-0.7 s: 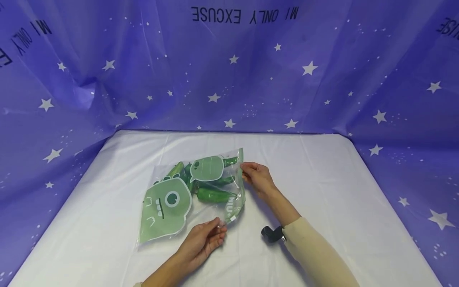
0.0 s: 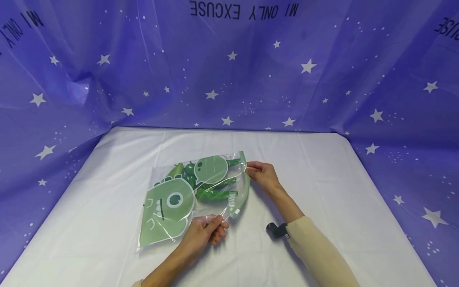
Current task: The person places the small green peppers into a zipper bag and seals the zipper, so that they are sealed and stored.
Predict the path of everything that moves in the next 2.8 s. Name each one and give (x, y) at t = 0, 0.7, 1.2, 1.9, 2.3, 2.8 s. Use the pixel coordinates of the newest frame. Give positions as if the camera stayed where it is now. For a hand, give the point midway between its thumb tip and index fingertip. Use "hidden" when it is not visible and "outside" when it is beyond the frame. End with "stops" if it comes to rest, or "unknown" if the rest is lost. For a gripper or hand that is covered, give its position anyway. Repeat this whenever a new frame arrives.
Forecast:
left hand: (225, 225) (236, 215) (231, 210) (245, 216) (244, 216) (244, 225)
right hand: (244, 168) (249, 189) (252, 191) (245, 204) (245, 211) (247, 195)

